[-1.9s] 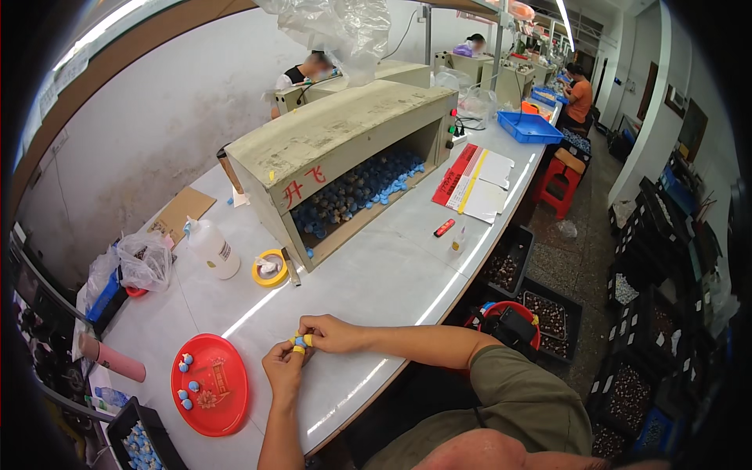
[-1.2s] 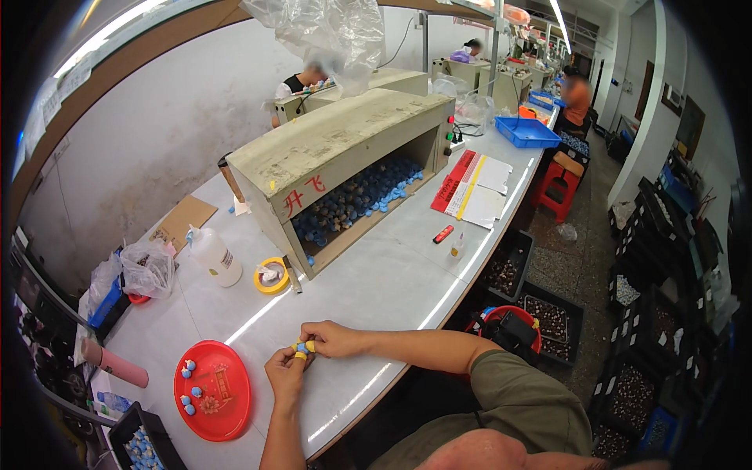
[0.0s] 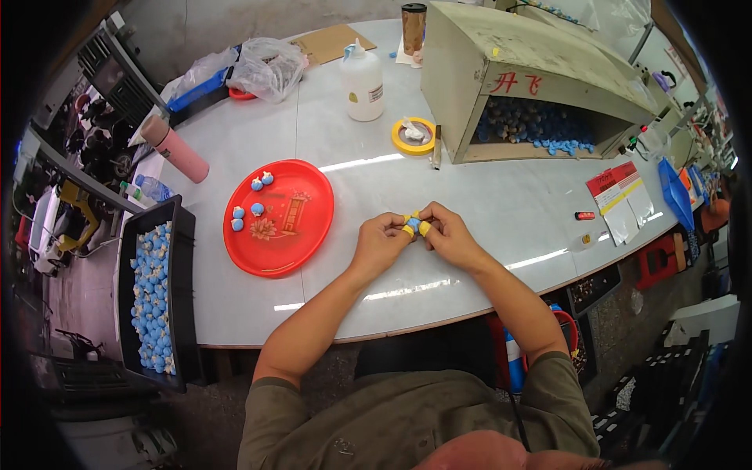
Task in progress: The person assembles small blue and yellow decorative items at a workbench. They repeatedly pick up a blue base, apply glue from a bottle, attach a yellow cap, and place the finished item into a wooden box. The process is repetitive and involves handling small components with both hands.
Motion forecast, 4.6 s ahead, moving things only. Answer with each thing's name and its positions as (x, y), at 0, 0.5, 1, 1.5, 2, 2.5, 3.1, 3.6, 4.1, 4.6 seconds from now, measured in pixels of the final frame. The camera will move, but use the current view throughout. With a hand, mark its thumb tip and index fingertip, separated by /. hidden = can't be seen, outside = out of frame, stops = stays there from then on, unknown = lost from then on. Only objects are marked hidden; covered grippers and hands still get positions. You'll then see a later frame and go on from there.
small blue and white toy figure: (414, 223) (416, 225) (415, 227) (414, 223) (412, 219) (349, 197) (279, 173) stops
left hand: (409, 231)/(411, 224) (410, 229)/(413, 222) (410, 228)/(413, 224) (405, 221)/(410, 219) (410, 221)/(410, 218) (298, 191)/(316, 175) (369, 206)/(380, 198) (381, 207)/(388, 201) (385, 210)/(391, 202) (427, 235)/(418, 212)
right hand: (421, 226)/(419, 223) (424, 226)/(422, 223) (424, 227)/(422, 225) (422, 223)/(418, 222) (422, 222)/(418, 218) (447, 195)/(444, 189) (474, 131)/(475, 123) (482, 146)/(484, 140) (482, 140)/(485, 130) (434, 224)/(422, 217)

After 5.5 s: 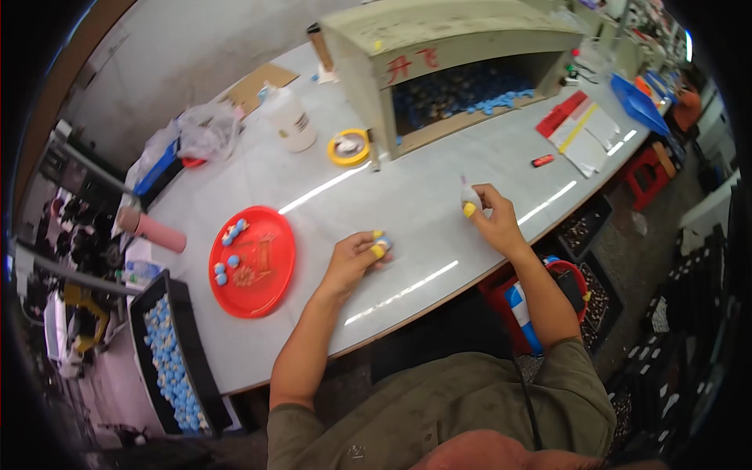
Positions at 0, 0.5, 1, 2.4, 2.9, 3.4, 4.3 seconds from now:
small translucent glue bottle: (470, 197) (430, 251) (422, 256) (416, 262) (418, 265) (429, 259) (560, 179)
left hand: (382, 246)/(384, 236) (393, 256)/(395, 247) (392, 256)/(395, 248) (387, 249)/(390, 246) (385, 249)/(389, 244) (386, 251)/(389, 246) (379, 244)/(380, 236)
right hand: (471, 207)/(473, 191) (416, 256)/(419, 240) (411, 259)/(414, 245) (409, 263)/(411, 249) (410, 264)/(413, 252) (418, 256)/(423, 243) (551, 176)/(562, 171)

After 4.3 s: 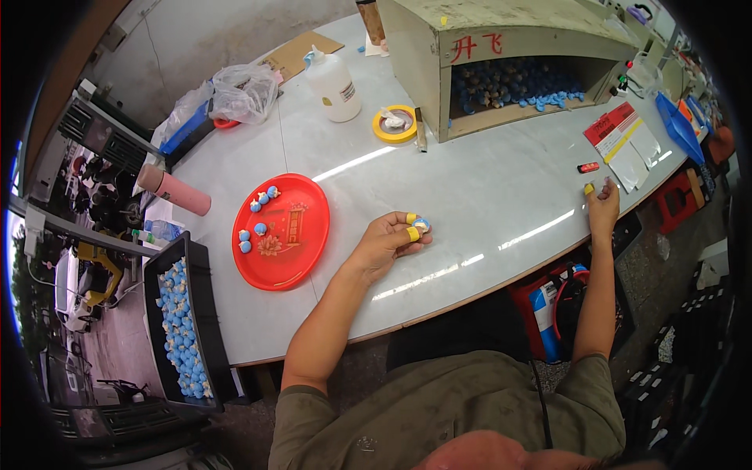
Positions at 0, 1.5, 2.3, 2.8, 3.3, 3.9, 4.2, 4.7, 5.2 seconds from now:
small blue and white toy figure: (421, 226) (430, 243) (425, 234) (425, 228) (417, 227) (407, 203) (403, 204) (410, 202) (419, 208)
small translucent glue bottle: (600, 189) (463, 256) (510, 218) (604, 193) (591, 195) stops
small blue cap piece: hidden hidden hidden hidden hidden (442, 172) (413, 203) (413, 202) (420, 208)
left hand: (419, 228)/(420, 219) (430, 245)/(434, 239) (421, 235)/(426, 230) (421, 232)/(423, 222) (417, 231)/(418, 221) (407, 207)/(402, 200) (403, 207)/(400, 201) (400, 205)/(403, 201) (410, 210)/(412, 203)
right hand: (593, 185)/(603, 182) (453, 256)/(455, 243) (504, 221)/(509, 205) (597, 190)/(607, 186) (477, 131)/(471, 117) (447, 174)/(447, 173) (418, 204)/(419, 204) (421, 206)/(415, 190) (425, 212)/(420, 200)

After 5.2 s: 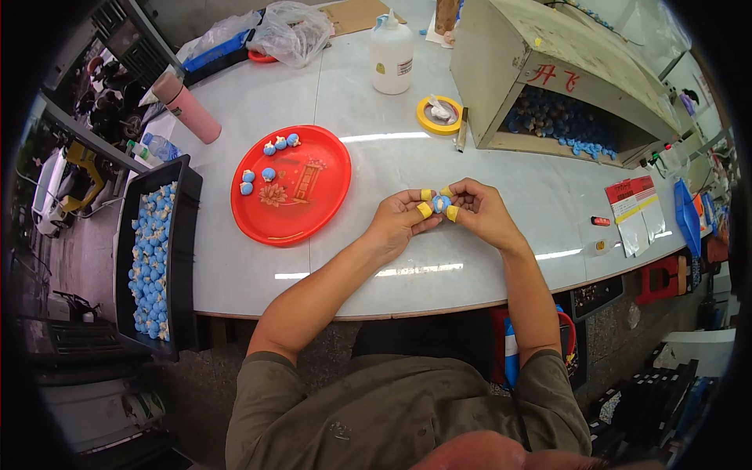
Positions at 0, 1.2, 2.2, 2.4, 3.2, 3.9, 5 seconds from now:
right hand: (447, 209)/(444, 196) (448, 209)/(445, 198) (442, 199)/(448, 213) (443, 200)/(448, 213) (442, 194)/(439, 192) (441, 210)/(438, 207) (442, 213)/(435, 205)

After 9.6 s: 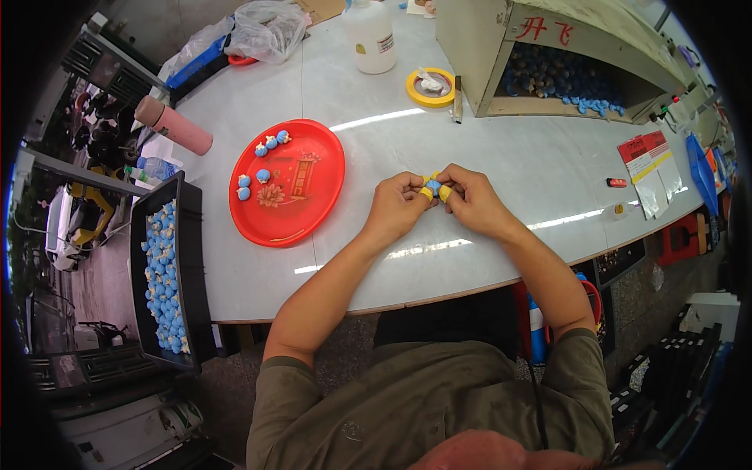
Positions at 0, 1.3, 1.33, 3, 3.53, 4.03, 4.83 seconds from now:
left hand: (430, 191)/(431, 186) (427, 192)/(430, 185) (426, 191)/(430, 185) (429, 193)/(432, 188) (427, 185)/(430, 181) (430, 190)/(431, 185) (419, 173)/(427, 170)

